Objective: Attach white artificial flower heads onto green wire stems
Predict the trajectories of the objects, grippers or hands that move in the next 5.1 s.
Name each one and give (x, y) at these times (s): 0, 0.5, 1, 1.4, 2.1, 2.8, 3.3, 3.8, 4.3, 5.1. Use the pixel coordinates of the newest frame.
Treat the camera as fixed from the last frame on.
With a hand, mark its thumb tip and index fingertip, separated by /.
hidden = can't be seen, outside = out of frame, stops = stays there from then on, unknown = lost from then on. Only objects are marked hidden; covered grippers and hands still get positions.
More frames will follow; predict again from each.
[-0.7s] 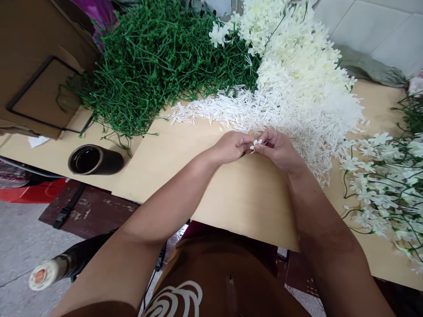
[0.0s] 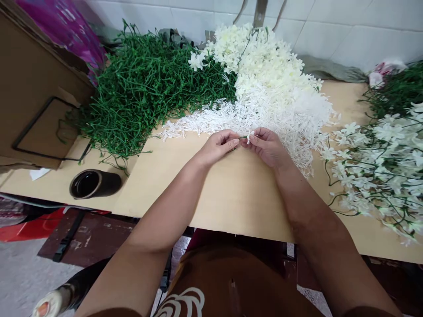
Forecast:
forked green wire stem: (241, 139) (247, 143) (243, 166) (239, 184) stops
white flower head: (250, 137) (268, 140) (260, 163) (262, 188) stops
white flower head: hidden hidden hidden hidden hidden hidden (289, 81) (291, 73) (227, 124) (231, 131)
left hand: (245, 141)/(240, 143) (247, 143)/(241, 141) (251, 155)/(248, 155) (249, 154)/(244, 160) (248, 154)/(244, 159) (247, 152)/(244, 158) (247, 151)/(243, 157) (247, 149)/(243, 154) (239, 128)/(231, 130) (234, 136)/(232, 140)
right hand: (248, 137)/(253, 137) (269, 139)/(273, 140) (256, 163)/(265, 164) (277, 119)/(275, 120) (286, 110)/(282, 113) (283, 80)/(277, 81) (287, 85)/(282, 87) (288, 77)/(286, 78) (225, 126)/(234, 125) (223, 134)/(234, 130)

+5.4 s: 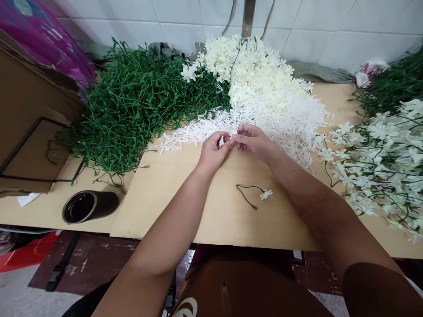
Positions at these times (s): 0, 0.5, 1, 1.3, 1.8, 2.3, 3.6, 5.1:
forked green wire stem: (243, 192) (243, 192) (243, 192) (243, 192) (243, 192) (243, 192) (243, 192) (251, 193)
white flower head: (232, 137) (233, 134) (230, 134) (223, 136) (221, 135) (223, 138) (232, 140) (269, 146)
white flower head: (221, 142) (229, 154) stops
thin white plastic stamen: hidden hidden hidden hidden (255, 119) (228, 137) (234, 139) hidden
left hand: (234, 141)/(231, 140) (233, 137)/(228, 136) (231, 131)/(223, 139) (225, 127)/(219, 136) (230, 135)/(221, 137) (230, 142)/(221, 141) (235, 140)/(228, 138) (252, 208)/(248, 213)
right hand: (225, 135)/(237, 136) (222, 143)/(235, 136) (227, 140)/(233, 136) (239, 127)/(246, 124) (254, 117)/(255, 118) (229, 137)/(231, 141) (227, 141)/(237, 141) (263, 143)/(269, 147)

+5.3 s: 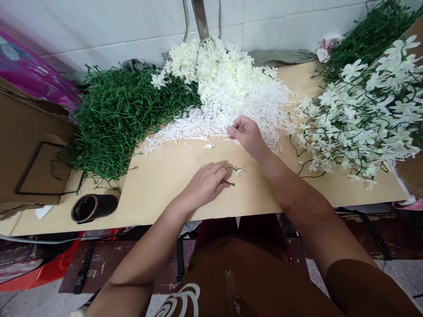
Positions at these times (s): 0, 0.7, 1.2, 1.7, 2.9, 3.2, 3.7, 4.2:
forked green wire stem: (228, 173) (217, 153) (213, 157) stops
white flower head: (240, 172) (230, 156) (225, 156) (224, 157) (222, 158) (223, 159) (223, 153) (221, 153)
white flower head: (229, 131) (223, 138) (218, 143) (219, 145) (218, 145) (217, 146) (218, 139) (216, 144)
left hand: (227, 180)/(227, 181) (221, 141)/(218, 141) (218, 138)/(212, 145) (220, 141)/(212, 147) (219, 146)/(213, 149) (219, 146)/(213, 149) (220, 137)/(216, 149) (217, 140)/(213, 153)
right hand: (221, 127)/(233, 130) (218, 139)/(226, 138) (216, 143)/(224, 144) (213, 146)/(223, 145) (210, 150)/(221, 147) (208, 151)/(220, 148) (214, 140)/(222, 142) (210, 146)/(219, 146)

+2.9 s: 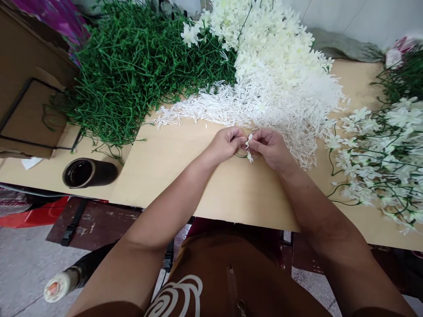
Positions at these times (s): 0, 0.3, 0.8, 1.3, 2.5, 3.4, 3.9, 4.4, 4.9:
thin white plastic stamen: hidden hidden hidden hidden hidden hidden hidden (282, 79) (242, 112)
left hand: (248, 140)/(242, 143) (247, 141)/(241, 143) (260, 132)/(246, 144) (259, 137)/(242, 148) (260, 138)/(248, 146) (256, 135)/(247, 148) (258, 134)/(246, 146) (254, 129)/(245, 141) (245, 118)/(239, 118)
right hand: (243, 145)/(252, 144) (240, 146)/(251, 144) (255, 135)/(256, 139) (247, 141)/(251, 141) unknown

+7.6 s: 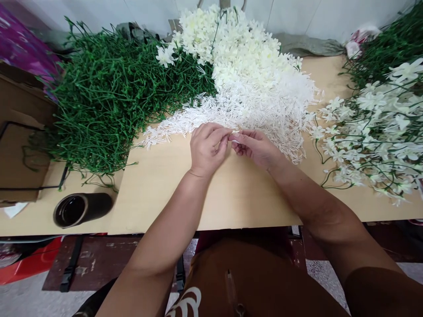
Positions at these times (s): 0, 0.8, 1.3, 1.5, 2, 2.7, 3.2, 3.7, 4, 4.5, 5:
white flower head: (235, 132) (233, 132) (234, 132) (234, 133) (230, 134) (231, 136) (230, 136) (230, 135) (228, 134) (228, 131) (222, 133)
left hand: (226, 136)/(231, 134) (226, 134)/(229, 133) (225, 134)/(230, 132) (228, 134)/(231, 133) (235, 136)/(231, 133) (234, 136)/(234, 135) (234, 136)/(234, 136) (235, 136)/(233, 135) (235, 134)/(231, 132) (233, 131)/(227, 129) (227, 126)/(219, 137)

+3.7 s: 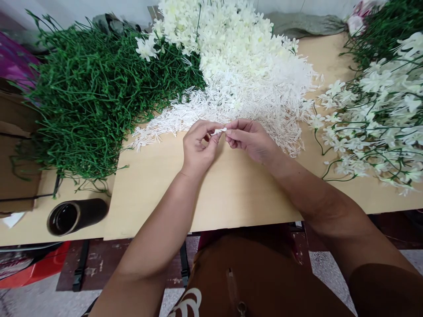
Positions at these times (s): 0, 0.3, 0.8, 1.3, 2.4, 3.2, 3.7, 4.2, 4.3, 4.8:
left hand: (225, 131)/(224, 130) (225, 129)/(222, 127) (223, 126)/(218, 124) (217, 121)/(209, 134) (230, 131)/(221, 141) stops
right hand: (221, 132)/(227, 131) (221, 132)/(224, 132) (222, 131)/(228, 133) (227, 128)/(230, 132) (212, 141)/(221, 135) (212, 141)/(222, 135) (213, 138)/(223, 135) stops

